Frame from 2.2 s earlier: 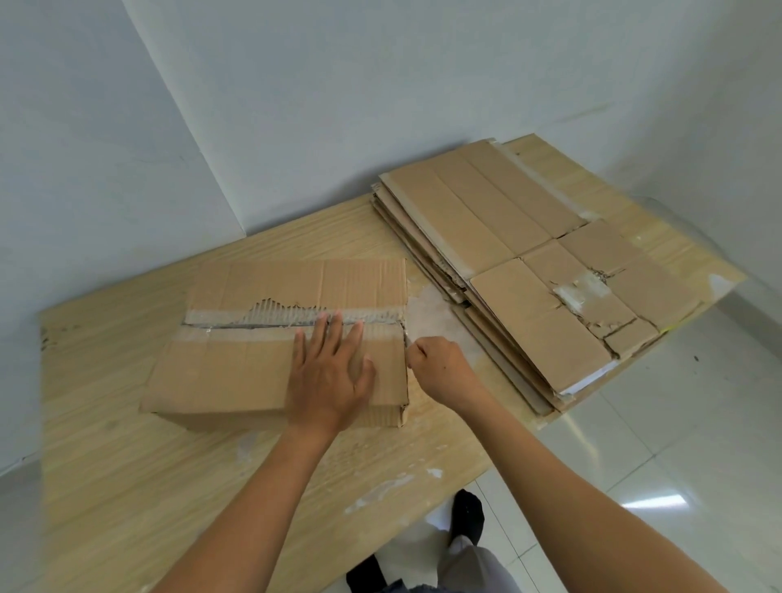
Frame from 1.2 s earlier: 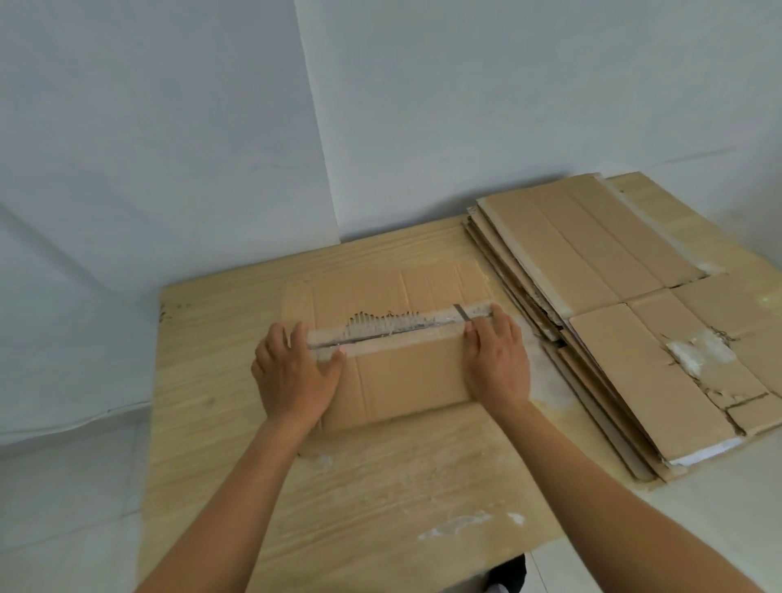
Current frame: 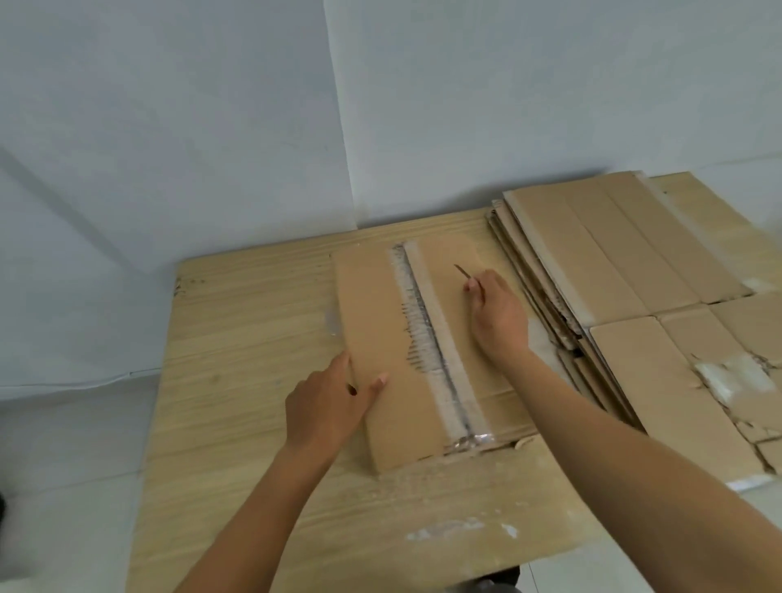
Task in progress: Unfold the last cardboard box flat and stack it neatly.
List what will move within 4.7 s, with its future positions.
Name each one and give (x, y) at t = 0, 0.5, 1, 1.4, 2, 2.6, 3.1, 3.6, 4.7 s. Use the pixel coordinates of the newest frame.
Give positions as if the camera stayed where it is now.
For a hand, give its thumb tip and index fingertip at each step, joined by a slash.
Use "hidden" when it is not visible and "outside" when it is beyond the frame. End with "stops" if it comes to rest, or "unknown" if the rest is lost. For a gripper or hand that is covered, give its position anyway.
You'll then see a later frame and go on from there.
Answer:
brown cardboard box with red print inside: (430, 352) (434, 348) (415, 326) (410, 327) (403, 319) (403, 319) (403, 319) (405, 328) (388, 360)
yellow-handled knife: (467, 276) (487, 335) (497, 345) (506, 354) (518, 366) (568, 405) (561, 423) stops
left hand: (383, 369)/(349, 350) (421, 296)/(398, 263) (390, 294)/(352, 257) (409, 315)/(378, 280) (476, 366)/(468, 326) (474, 367)/(470, 324) (473, 364)/(469, 323) (443, 356)/(399, 322) (368, 367)/(360, 327)
right hand: (476, 280)/(471, 292) (499, 346)/(493, 347) (514, 296)/(512, 297) (545, 341)/(531, 353) (530, 370)/(525, 392) (580, 418)/(562, 415) (573, 403)/(576, 413) (475, 283)/(471, 258) (384, 350)/(423, 305)

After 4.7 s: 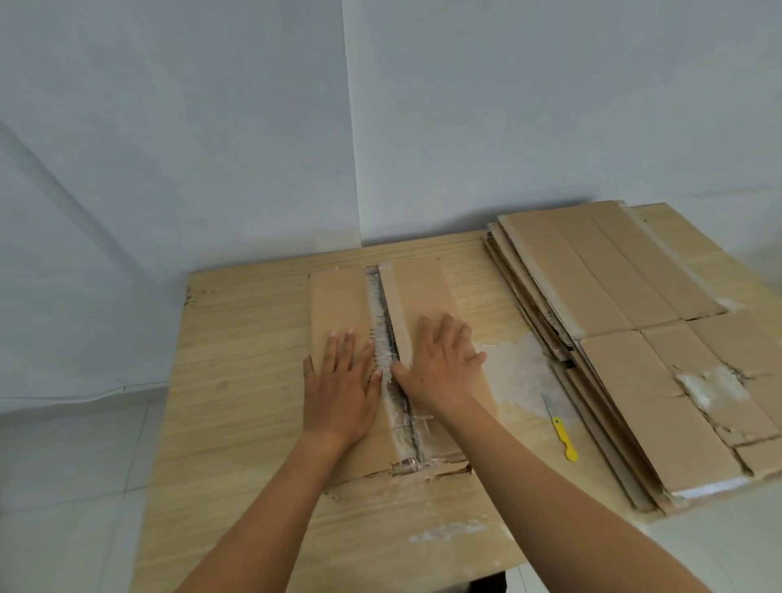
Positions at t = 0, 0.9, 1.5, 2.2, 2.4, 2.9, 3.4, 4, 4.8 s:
brown cardboard box with red print inside: (393, 367) (413, 367) (390, 373) (395, 370) (393, 367) (390, 360) (386, 375) (374, 381) (392, 381)
left hand: (378, 369)/(369, 334) (340, 319)/(321, 283) (321, 368)/(316, 328) (344, 314)/(358, 281) (337, 273)/(349, 257) (336, 252)/(315, 200) (346, 293)/(325, 260) (314, 389)/(311, 356) (277, 389)/(223, 372)
right hand: (391, 355)/(427, 315) (501, 305)/(511, 323) (463, 338)/(470, 313) (471, 340)/(472, 307) (468, 339)/(469, 307) (465, 339)/(468, 305) (452, 333)/(458, 307) (392, 379)/(395, 382) (433, 499)/(438, 449)

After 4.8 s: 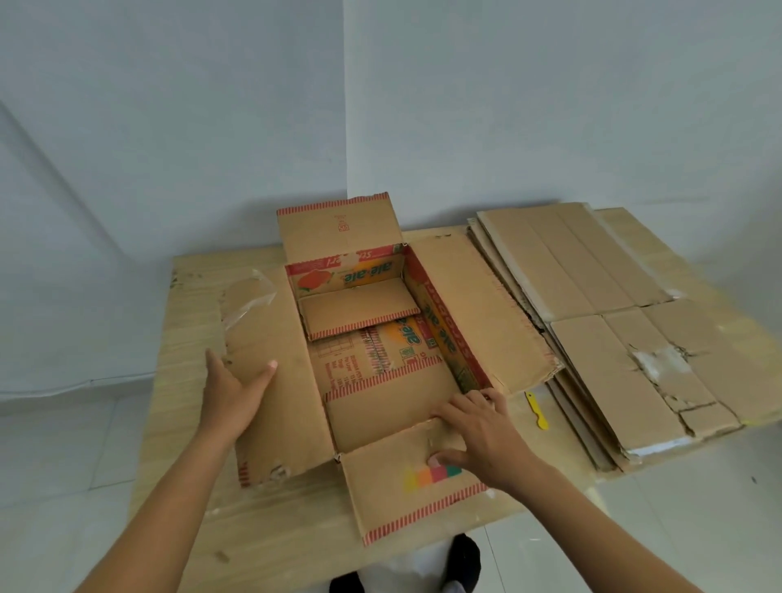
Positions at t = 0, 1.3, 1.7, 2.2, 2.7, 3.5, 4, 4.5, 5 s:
brown cardboard box with red print inside: (381, 357) (452, 302) (473, 307) (475, 317) (467, 317) (481, 313) (479, 316) (464, 308) (441, 313)
left hand: (273, 360)/(218, 345) (546, 181)/(549, 182) (514, 256)/(504, 225) (508, 272)/(516, 253) (414, 267)/(382, 270) (493, 200)/(455, 154) (495, 272)/(493, 249) (410, 235)/(418, 185) (347, 232)/(362, 196)
right hand: (422, 456)/(426, 414) (546, 179)/(487, 200) (552, 231)/(528, 209) (519, 285)/(540, 264) (513, 284)/(547, 245) (550, 260)/(560, 235) (531, 257)/(545, 234) (481, 263)/(513, 244) (477, 267)/(483, 239)

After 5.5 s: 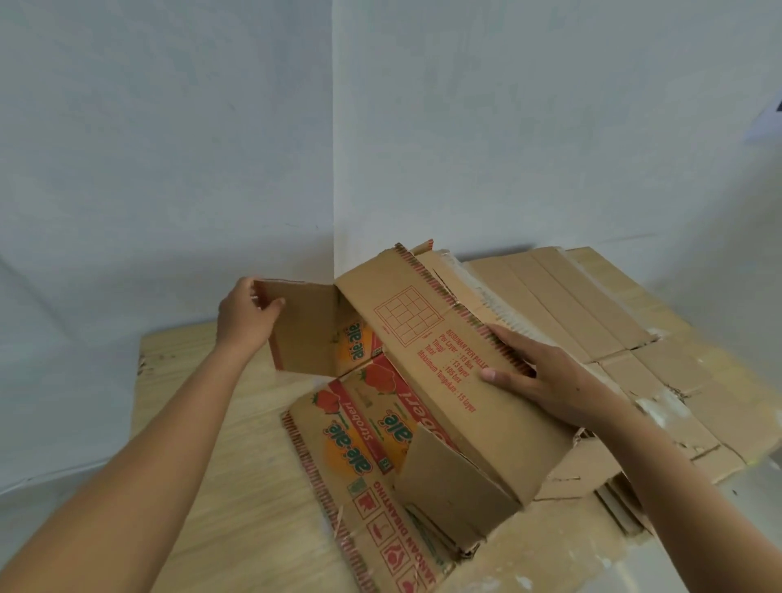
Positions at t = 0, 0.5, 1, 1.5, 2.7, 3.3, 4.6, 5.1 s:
brown cardboard box with red print inside: (434, 403) (426, 415) (428, 422) (420, 421) (416, 408) (425, 403) (390, 449) (387, 453)
left hand: (284, 298)/(268, 287) (334, 371)/(276, 329) (416, 519)/(407, 506) (443, 408)/(443, 383) (456, 456)/(401, 385) (382, 436)/(358, 402) (369, 476)/(340, 446) (410, 517)/(386, 474)
right hand: (480, 369)/(476, 323) (473, 368)/(472, 334) (474, 365)/(483, 339) (484, 348)/(477, 331) (450, 412)/(439, 369) (546, 355)/(543, 371) (460, 409)/(472, 386) (420, 492)/(418, 453)

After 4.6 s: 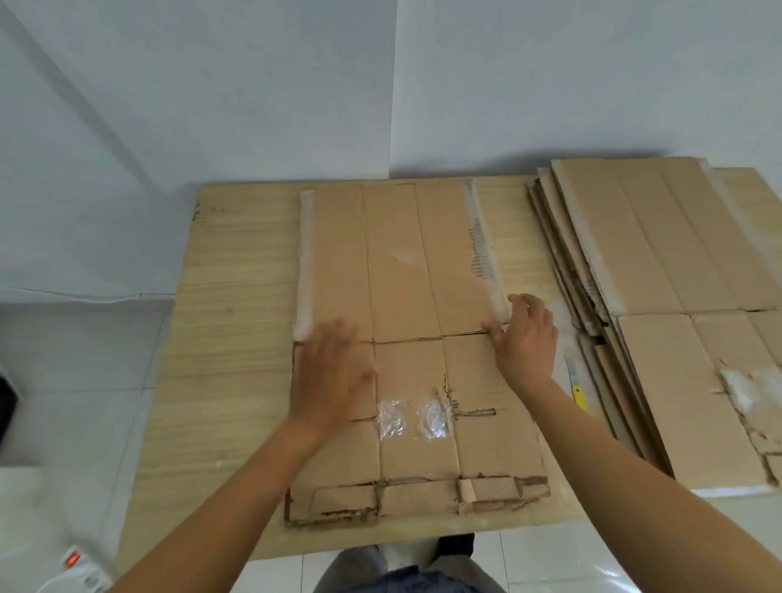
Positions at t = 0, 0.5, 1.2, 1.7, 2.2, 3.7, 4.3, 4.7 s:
brown cardboard box with red print inside: (409, 345) (405, 348) (405, 348) (405, 348) (405, 348) (405, 348) (409, 368) (460, 340)
left hand: (372, 361)/(353, 328) (406, 409)/(395, 365) (397, 325)/(387, 298) (400, 286)/(386, 259) (390, 220)/(376, 194) (404, 395)/(393, 358) (313, 343)/(300, 328) (362, 303)/(346, 286)
right hand: (490, 326)/(512, 304) (422, 390)/(433, 356) (419, 313)/(429, 294) (414, 273)/(428, 259) (406, 218)/(412, 191) (426, 389)/(433, 363) (499, 335)/(519, 323) (576, 300)/(596, 280)

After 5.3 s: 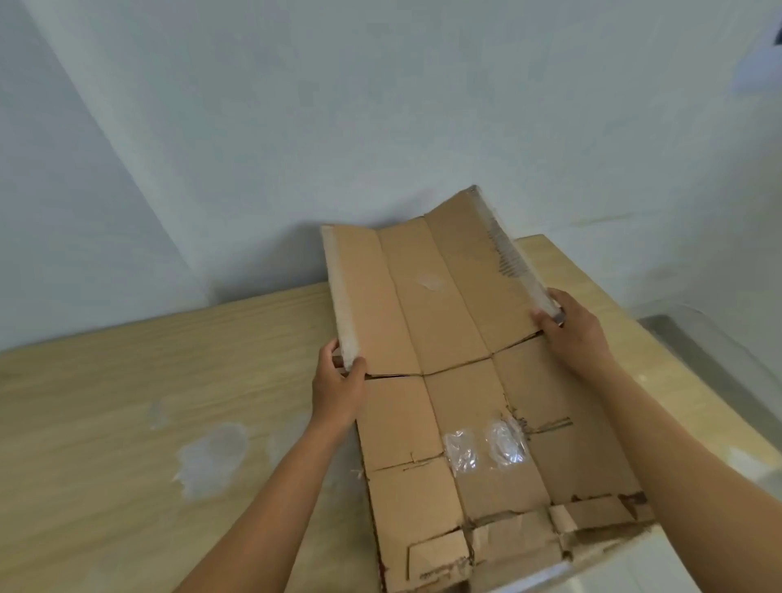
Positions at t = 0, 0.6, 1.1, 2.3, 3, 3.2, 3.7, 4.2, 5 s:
brown cardboard box with red print inside: (458, 373) (494, 376) (482, 383) (627, 396) outside outside outside (716, 432) (671, 404)
stack of flattened cardboard boxes: (525, 575) (525, 575) (516, 378) (702, 406) outside outside outside (743, 432) (704, 410)
left hand: (359, 353)/(340, 335) (420, 367)/(392, 360) (424, 362)/(396, 380) (560, 325)/(528, 318) outside outside outside/(777, 350) (691, 414)/(683, 415) (652, 396)/(635, 394)
right hand: (535, 308)/(544, 289) (566, 320)/(561, 311) (544, 327)/(547, 338) (767, 360)/(766, 351) outside outside outside (762, 410)/(757, 406) (705, 387)/(704, 388)

